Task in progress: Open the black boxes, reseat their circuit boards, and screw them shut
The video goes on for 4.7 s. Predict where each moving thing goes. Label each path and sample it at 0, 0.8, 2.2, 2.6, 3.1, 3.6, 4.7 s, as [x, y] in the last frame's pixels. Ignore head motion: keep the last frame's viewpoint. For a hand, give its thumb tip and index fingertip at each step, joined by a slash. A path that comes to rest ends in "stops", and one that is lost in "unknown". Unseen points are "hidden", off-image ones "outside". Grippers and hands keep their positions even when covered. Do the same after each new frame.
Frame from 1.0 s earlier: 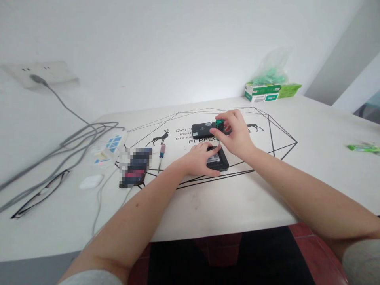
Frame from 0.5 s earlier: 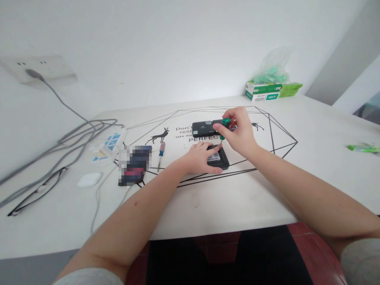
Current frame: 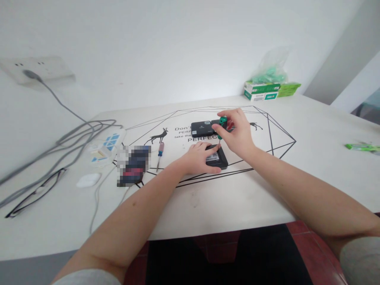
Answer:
right hand: [216, 126]/[218, 116] [216, 127]/[220, 112] [214, 128]/[215, 116] [216, 128]/[218, 112] [219, 128]/[215, 115] [224, 121]/[216, 117] [215, 130]/[212, 114]

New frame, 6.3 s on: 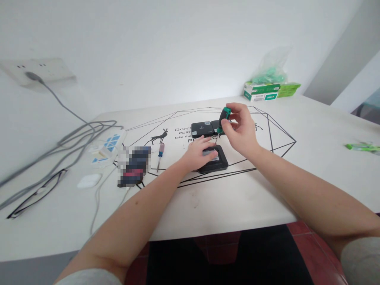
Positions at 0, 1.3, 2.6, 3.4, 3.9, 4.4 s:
green-handled screwdriver: [223, 121] hidden [243, 136] stops
red and blue screwdriver: [161, 153] [175, 138] [181, 137] [187, 146] [177, 139] [179, 136]
left hand: [216, 152]/[216, 147] [170, 127]/[168, 124] [182, 132]/[172, 125] [189, 140]/[182, 134] [176, 132]/[166, 127] [181, 129]/[170, 125]
right hand: [223, 122]/[225, 107] [222, 134]/[222, 126] [217, 173]/[206, 149] [218, 173]/[206, 148] [217, 173]/[206, 149] [215, 169]/[208, 145]

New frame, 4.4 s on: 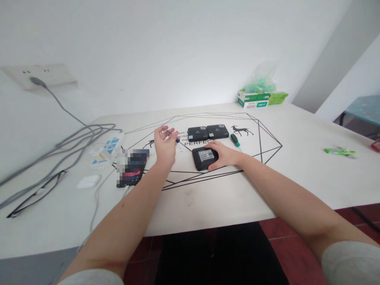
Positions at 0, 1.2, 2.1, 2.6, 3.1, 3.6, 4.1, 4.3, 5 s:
red and blue screwdriver: [176, 140] [179, 138] [177, 141] [180, 146] [187, 149] [172, 149] stops
black box cover with label: [205, 158] [206, 157] [206, 157] [207, 158] [207, 158] [207, 157] [207, 158] [208, 157] [213, 161]
black box shell: [204, 167] [204, 167] [204, 168] [205, 170] [205, 169] [202, 168] [202, 162] [202, 162] [199, 146]
left hand: [179, 133]/[168, 129] [186, 135]/[179, 130] [179, 134]/[169, 130] [182, 140]/[175, 137] [190, 142]/[184, 139] [176, 146]/[172, 140] [210, 175]/[202, 142] [213, 173]/[210, 148] [203, 166]/[200, 147]
right hand: [209, 171]/[203, 148] [209, 171]/[204, 148] [208, 171]/[204, 149] [213, 171]/[203, 148] [213, 171]/[203, 148] [207, 171]/[201, 145] [209, 170]/[202, 154] [210, 168]/[205, 152] [221, 158]/[213, 147]

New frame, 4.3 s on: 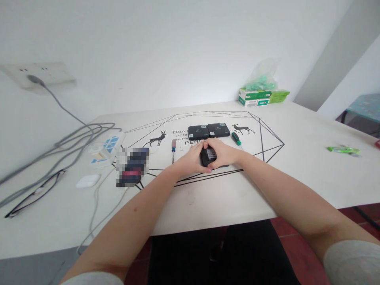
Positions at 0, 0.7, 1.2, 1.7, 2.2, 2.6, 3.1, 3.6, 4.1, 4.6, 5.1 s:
green-handled screwdriver: [236, 139] [236, 139] [236, 139] [236, 139] [236, 139] [236, 139] [236, 139] [237, 137] [239, 135] [240, 134] [227, 130]
black box cover with label: [208, 156] [214, 160] [210, 173] [210, 174] [210, 174] [210, 174] [210, 174] [210, 174] [210, 174] [209, 170] [208, 170]
black box shell: [204, 160] [199, 145] [209, 152] stops
green circuit board: hidden [203, 152] [203, 152] [203, 152] [207, 154] [207, 154] [207, 146] [230, 142] [231, 145] stops
left hand: [213, 172]/[211, 146] [204, 165]/[200, 145] [201, 159]/[199, 149] [202, 161]/[200, 146] [203, 160]/[195, 138] [201, 161]/[195, 143] [197, 148]/[200, 144] [202, 155]/[201, 141] [199, 155]/[196, 146] [209, 178]/[206, 161] [205, 178]/[193, 151]
right hand: [211, 167]/[206, 151] [222, 157]/[214, 145] [229, 188]/[214, 168] [216, 177]/[211, 162] [200, 152]/[197, 153] [199, 152]/[198, 153] [202, 145]/[203, 144] [226, 139]/[229, 133] [232, 138]/[231, 135] [236, 137]/[239, 131] [226, 131]/[227, 117]

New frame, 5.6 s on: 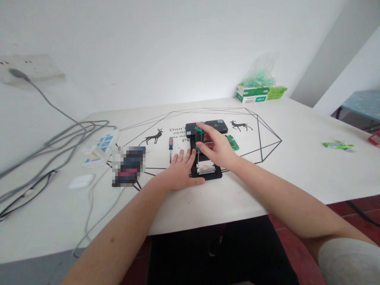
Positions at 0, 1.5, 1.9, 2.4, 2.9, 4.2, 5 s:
right hand: [199, 144]/[194, 125] [191, 143]/[190, 132] [199, 137]/[187, 132] [192, 146]/[198, 133] [204, 139]/[196, 128] [208, 134]/[195, 129] [207, 138]/[199, 128]

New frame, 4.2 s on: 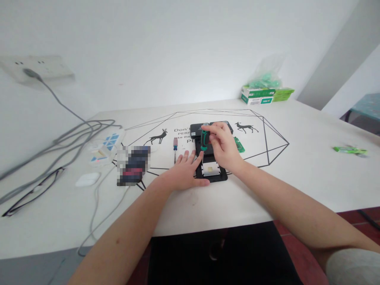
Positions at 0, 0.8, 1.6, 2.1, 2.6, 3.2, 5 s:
green-handled screwdriver: [204, 142] [206, 140] [215, 136] [217, 136] [217, 136] [219, 138] [206, 148]
right hand: [214, 135]/[201, 129] [212, 139]/[205, 129] [209, 137]/[218, 124] [210, 136]/[219, 124] [211, 137]/[219, 125] [214, 139]/[220, 127] [198, 153]/[203, 136]

